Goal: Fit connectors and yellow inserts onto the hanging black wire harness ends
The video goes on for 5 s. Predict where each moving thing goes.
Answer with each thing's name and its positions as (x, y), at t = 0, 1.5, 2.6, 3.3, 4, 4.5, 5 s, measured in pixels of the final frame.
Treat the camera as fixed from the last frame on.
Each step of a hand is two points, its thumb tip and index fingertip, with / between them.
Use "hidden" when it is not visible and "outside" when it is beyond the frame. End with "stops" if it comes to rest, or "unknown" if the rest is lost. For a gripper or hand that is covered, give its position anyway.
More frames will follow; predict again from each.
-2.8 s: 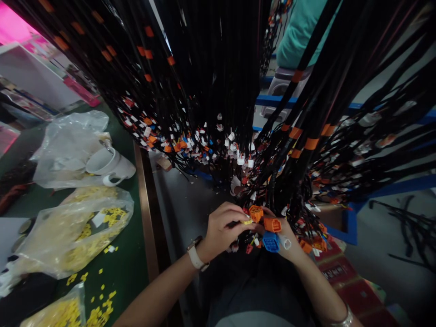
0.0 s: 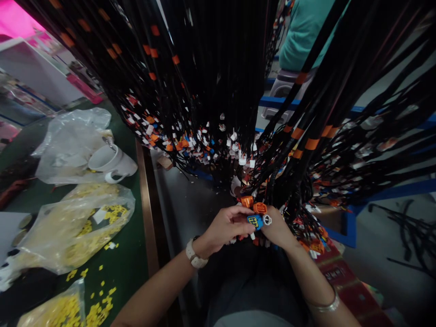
black wire harness with orange and blue connectors: (258, 213) (257, 215) (257, 215) (255, 217) (261, 226) stops
small yellow insert: (254, 222) (256, 223) (256, 224) (260, 232) (262, 238) stops
left hand: (257, 228)/(255, 215) (262, 230)/(253, 221) (259, 225)/(251, 220) (259, 227)/(248, 224) (168, 198)/(168, 192) (91, 225)/(95, 229) (70, 185)/(65, 178)
right hand: (254, 217)/(256, 222) (255, 221)/(252, 221) (254, 221)/(252, 222) (252, 223)/(249, 228) (248, 227)/(244, 212) (249, 226)/(244, 216) (248, 226)/(244, 216)

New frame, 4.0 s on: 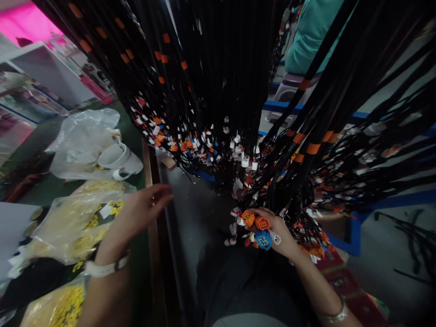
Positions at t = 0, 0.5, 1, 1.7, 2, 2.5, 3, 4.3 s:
black wire harness with orange and blue connectors: (262, 228) (261, 229) (261, 228) (261, 229) (259, 230) (255, 227) (252, 228) (250, 226)
small yellow insert: (262, 240) (263, 241) (262, 240) (262, 242) (259, 241) (255, 238) (251, 239) hidden
small yellow insert: hidden hidden hidden hidden hidden hidden (242, 222) (252, 224)
left hand: (173, 196)/(172, 190) (99, 219)/(101, 224) (80, 181)/(76, 173) (111, 167)/(110, 169) (109, 165)/(107, 167) (64, 149)/(44, 144) (244, 230)/(245, 220) (252, 227)/(256, 221)
right hand: (248, 228)/(245, 213) (249, 227)/(245, 217) (248, 227)/(245, 217) (250, 227)/(247, 215) (248, 226)/(245, 215) (248, 224)/(242, 224) (253, 227)/(241, 222) (254, 222)/(241, 215)

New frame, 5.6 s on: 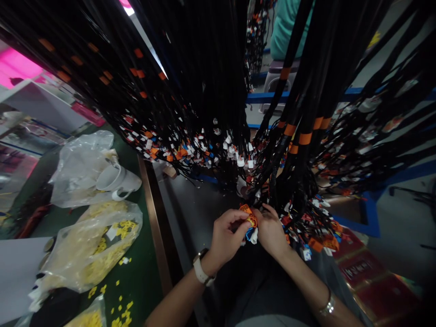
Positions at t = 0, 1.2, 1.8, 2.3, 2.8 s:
left hand: (249, 223)/(250, 220) (252, 222)/(249, 218) (256, 222)/(249, 223) (254, 222)/(248, 221) (239, 208)/(243, 216)

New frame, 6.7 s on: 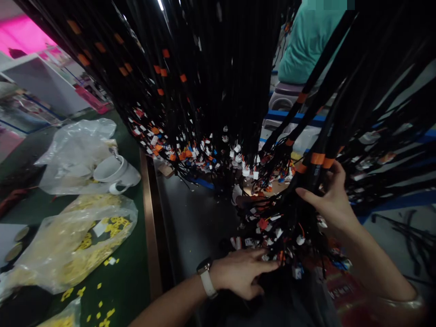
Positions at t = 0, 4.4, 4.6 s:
left hand: (265, 298)/(282, 262) (260, 273)/(271, 252) (261, 262)/(264, 252)

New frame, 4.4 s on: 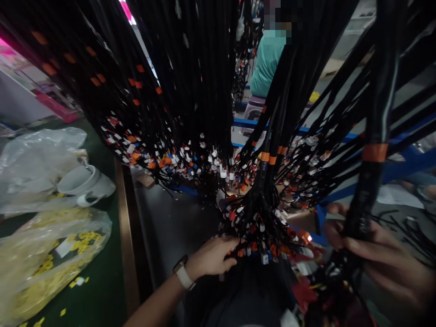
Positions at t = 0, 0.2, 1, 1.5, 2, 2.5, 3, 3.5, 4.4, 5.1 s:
black wire harness with orange tape and red and white connectors: hidden (305, 229) (269, 207) (266, 205) (266, 212) (264, 214) (263, 214) (257, 213) (253, 217) (254, 219)
left hand: (236, 264)/(245, 243) (236, 253)/(240, 245) (223, 225)/(234, 225) (227, 230)/(227, 211) (228, 230)/(236, 227) (236, 239)/(232, 231) (232, 235)/(234, 227) (221, 221)/(221, 230) (238, 251)/(228, 242) (226, 246)/(217, 240)

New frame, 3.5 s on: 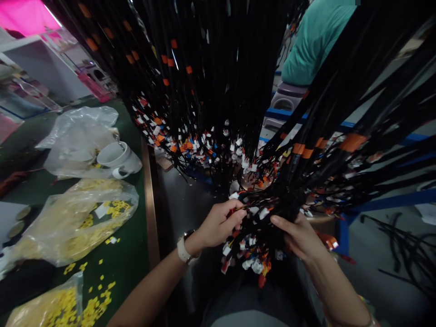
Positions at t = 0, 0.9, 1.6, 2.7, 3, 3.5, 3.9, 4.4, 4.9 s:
black wire harness with orange tape and red and white connectors: (286, 209) (281, 213) (281, 215) (281, 213) (282, 213) (288, 215) (295, 218) (288, 216) (288, 216)
left hand: (246, 211)/(244, 220) (259, 243)/(250, 233) (251, 236)/(240, 228) (263, 256)/(250, 236) (251, 229)/(237, 225) (251, 223)/(237, 226) (253, 218)/(243, 229) (251, 215)/(244, 225) (250, 215)/(244, 225)
right hand: (270, 217)/(266, 207) (267, 220)/(264, 210) (270, 225)/(275, 204) (268, 219)/(269, 219) (268, 228)/(271, 213) (282, 244)/(275, 230) (295, 248)/(282, 234) (279, 231)/(273, 223) (278, 231)/(273, 221)

